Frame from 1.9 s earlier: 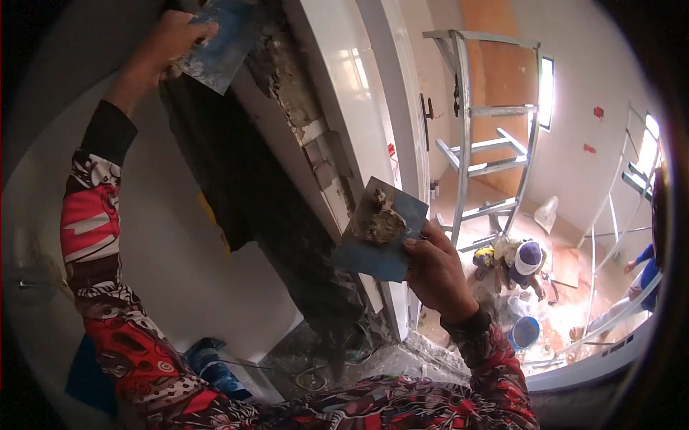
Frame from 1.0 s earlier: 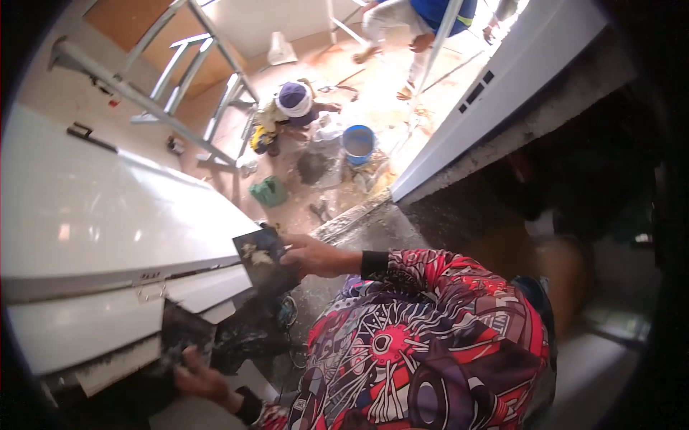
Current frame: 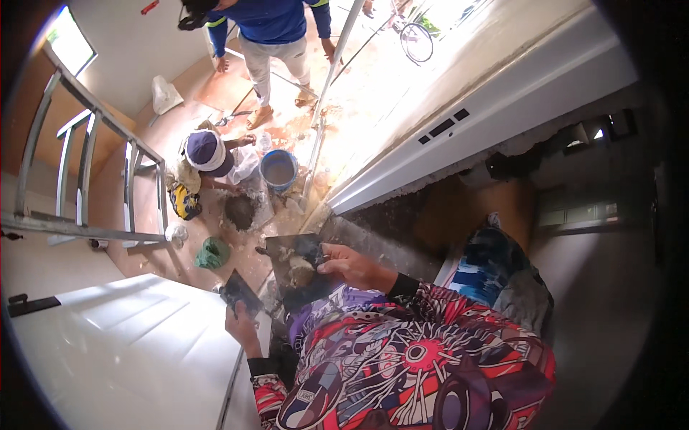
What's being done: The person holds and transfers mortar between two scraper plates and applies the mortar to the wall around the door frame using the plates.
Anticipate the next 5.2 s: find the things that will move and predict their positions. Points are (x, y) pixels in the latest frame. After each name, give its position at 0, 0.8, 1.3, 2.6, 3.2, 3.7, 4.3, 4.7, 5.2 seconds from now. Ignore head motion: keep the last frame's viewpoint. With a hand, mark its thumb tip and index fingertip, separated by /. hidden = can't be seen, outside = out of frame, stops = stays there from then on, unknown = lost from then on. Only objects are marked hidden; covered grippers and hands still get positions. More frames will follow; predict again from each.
blue steel scraper plate: (241, 293) (237, 292) (226, 313) (233, 337) (227, 328) (223, 312) (227, 290) (236, 310) (253, 338)
steel scraper plate with mortar lump: (297, 268) (280, 227) (268, 227) (290, 222) (279, 232) (278, 235) (280, 214) (278, 224) (259, 277)
left hand: (238, 302)/(242, 305) (231, 297)/(234, 298) (226, 321)/(229, 323) (237, 344)/(237, 344) (221, 333)/(220, 333) (224, 315)/(218, 310) (221, 296)/(221, 297) (231, 317)/(232, 316) (261, 343)/(262, 345)
right hand: (321, 268)/(305, 256) (297, 220)/(280, 217) (287, 221)/(273, 221) (307, 213)/(301, 215) (295, 227)/(282, 226) (301, 228)/(292, 227) (297, 210)/(286, 207) (294, 217)/(283, 215) (272, 261)/(255, 264)

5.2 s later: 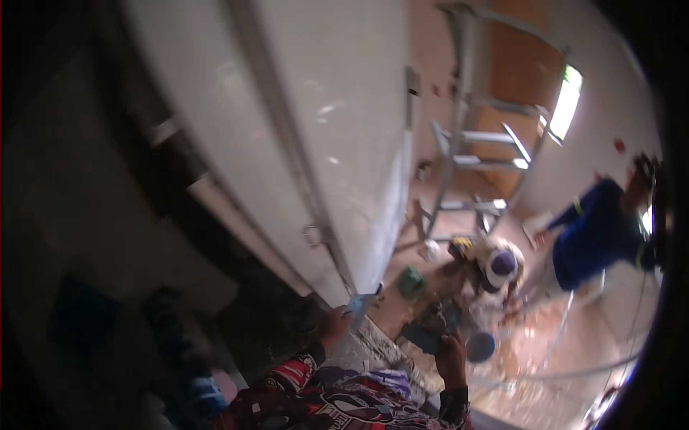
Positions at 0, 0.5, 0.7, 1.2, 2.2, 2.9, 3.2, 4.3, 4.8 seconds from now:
blue steel scraper plate: (358, 309) (271, 313) (226, 299) (224, 283) (250, 312) (230, 293) (203, 276) (140, 47) (133, 66)
steel scraper plate with mortar lump: (432, 327) (326, 309) (298, 309) (296, 295) (292, 317) (287, 295) (277, 292) (297, 277) (299, 275)
left hand: (353, 314)/(348, 313) (267, 318)/(266, 309) (227, 304)/(227, 300) (212, 287)/(212, 279) (236, 307)/(237, 303) (213, 290)/(218, 288) (187, 269)/(186, 268) (123, 45)/(133, 55) (114, 56)/(128, 57)
right hand: (444, 338)/(442, 324) (342, 323)/(339, 306) (311, 324)/(308, 309) (305, 319)/(311, 296) (306, 336)/(305, 314) (290, 321)/(295, 292) (291, 317)/(293, 290) (310, 300)/(307, 279) (312, 295)/(311, 275)

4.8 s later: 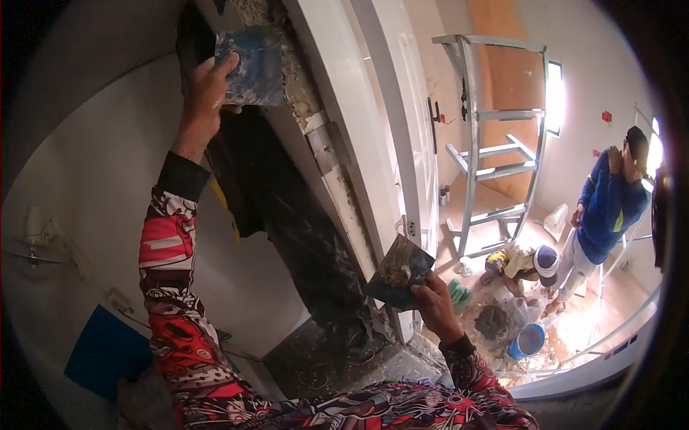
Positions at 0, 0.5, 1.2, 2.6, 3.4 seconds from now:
blue steel scraper plate: (251, 68) (248, 20) (288, 47) (346, 251) (372, 297)
steel scraper plate with mortar lump: (401, 273) (402, 274) (410, 264) (393, 288) (427, 298)
left hand: (237, 51)/(242, 60) (250, 23)/(236, 26) (278, 67)/(278, 55) (336, 259)/(333, 253) (348, 303)/(363, 293)
right hand: (417, 287)/(410, 271) (418, 286)/(412, 271) (428, 275)/(419, 262) (417, 297)/(407, 286) (445, 308)/(438, 291)

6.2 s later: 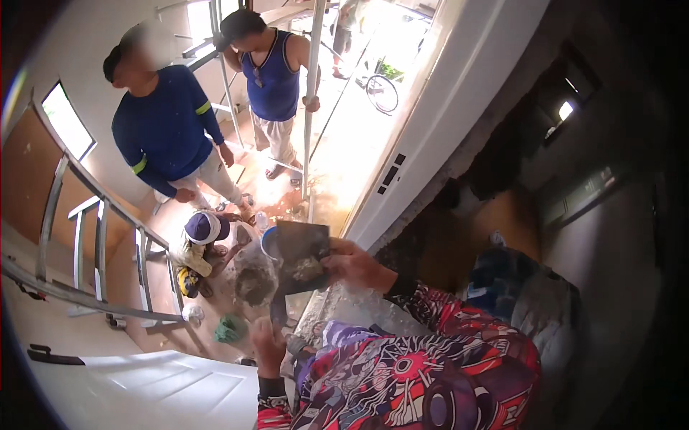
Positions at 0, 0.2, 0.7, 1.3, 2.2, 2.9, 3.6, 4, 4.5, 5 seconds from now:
blue steel scraper plate: (278, 312) (265, 284) (304, 281) (266, 269) (281, 279) (261, 276) (258, 278) (263, 278) (258, 277) (268, 274)
steel scraper plate with mortar lump: (303, 257) (326, 266) (337, 253) (327, 267) (338, 265) (328, 259) (324, 264) (333, 275) (331, 269) (363, 269)
left hand: (277, 322)/(274, 327) (261, 297)/(262, 304) (291, 294)/(289, 295) (254, 278)/(259, 280) (273, 290)/(268, 295) (255, 283)/(256, 284) (252, 284)/(254, 278) (260, 286)/(260, 277) (256, 284)/(255, 276) (264, 278)/(267, 275)
right hand: (327, 263)/(314, 252) (345, 274)/(334, 263) (351, 264)/(346, 258) (341, 276)/(334, 267) (353, 277)/(349, 268) (345, 269)/(338, 260) (340, 274)/(332, 263) (350, 285)/(343, 274) (346, 278)/(338, 269) (381, 280)/(374, 269)

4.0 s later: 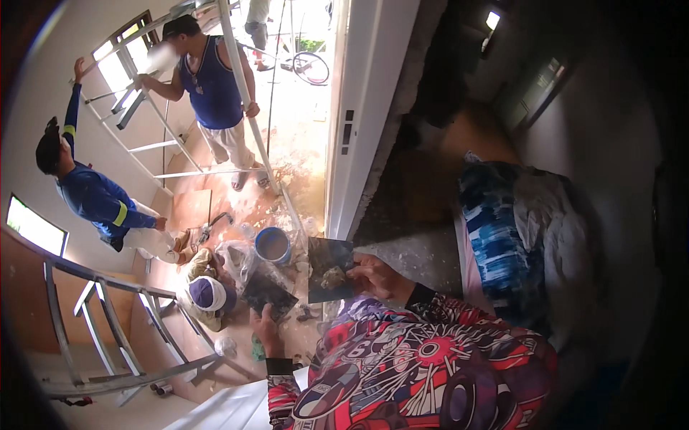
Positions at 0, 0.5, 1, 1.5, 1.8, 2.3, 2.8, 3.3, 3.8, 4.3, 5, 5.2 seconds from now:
blue steel scraper plate: (269, 297) (264, 299) (272, 291) (267, 289) (271, 288) (270, 297) (271, 303) (274, 306) (275, 305) (267, 306) stops
steel scraper plate with mortar lump: (331, 270) (326, 266) (357, 254) (519, 156) (441, 220) (373, 250) (365, 255) (362, 255) (363, 262) (491, 169) (423, 220) (407, 226)
left hand: (270, 306)/(266, 297) (265, 306)/(261, 298) (270, 297)/(271, 293) (266, 295)/(267, 290) (269, 296)/(270, 291) (269, 305)/(271, 299) (271, 310)/(271, 305) (273, 310)/(275, 306) (272, 312)/(277, 310) (263, 314)/(265, 309) (269, 315)/(273, 313) (266, 315)/(270, 315)
right hand: (351, 273)/(339, 265) (344, 269)/(332, 263) (378, 258)/(367, 250) (535, 172)/(530, 160) (456, 228)/(450, 214) (392, 251)/(380, 241) (385, 257)/(371, 246) (383, 256)/(371, 247) (387, 262)/(375, 254) (503, 185)/(496, 172) (442, 229)/(434, 220) (428, 234)/(421, 226)

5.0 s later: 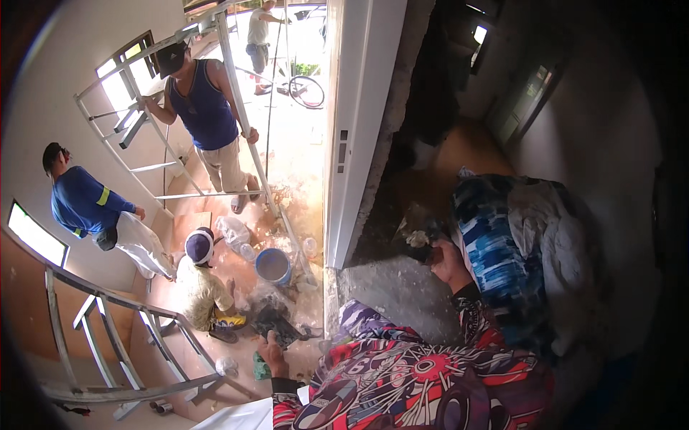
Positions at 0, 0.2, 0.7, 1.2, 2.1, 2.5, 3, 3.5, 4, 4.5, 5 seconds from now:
blue steel scraper plate: (276, 327) (273, 328) (274, 327) (277, 326) (294, 335) (298, 341) (317, 344) (354, 375) (399, 386) (437, 418) (445, 386)
steel scraper plate with mortar lump: (418, 233) (403, 240) (389, 255) (360, 284) (364, 287) (363, 289) (362, 287) (361, 342) (375, 362) (369, 367) (381, 361)
left hand: (272, 332)/(275, 330) (269, 332)/(273, 332) (270, 331)/(274, 330) (276, 331)/(276, 327) (290, 336)/(291, 334) (293, 342)/(293, 344) (315, 342)/(314, 345) (358, 376)/(361, 381) (411, 380)/(407, 385) (448, 418)/(448, 420) (457, 391)/(456, 398)
right hand: (437, 241)/(429, 233) (424, 247)/(416, 239) (409, 259)/(401, 251) (379, 285)/(375, 281) (383, 286)/(376, 282) (381, 286)/(376, 281) (376, 279)/(366, 280) (365, 322)/(353, 334) (372, 340)/(360, 361) (375, 342)/(370, 345) (389, 339)/(378, 353)

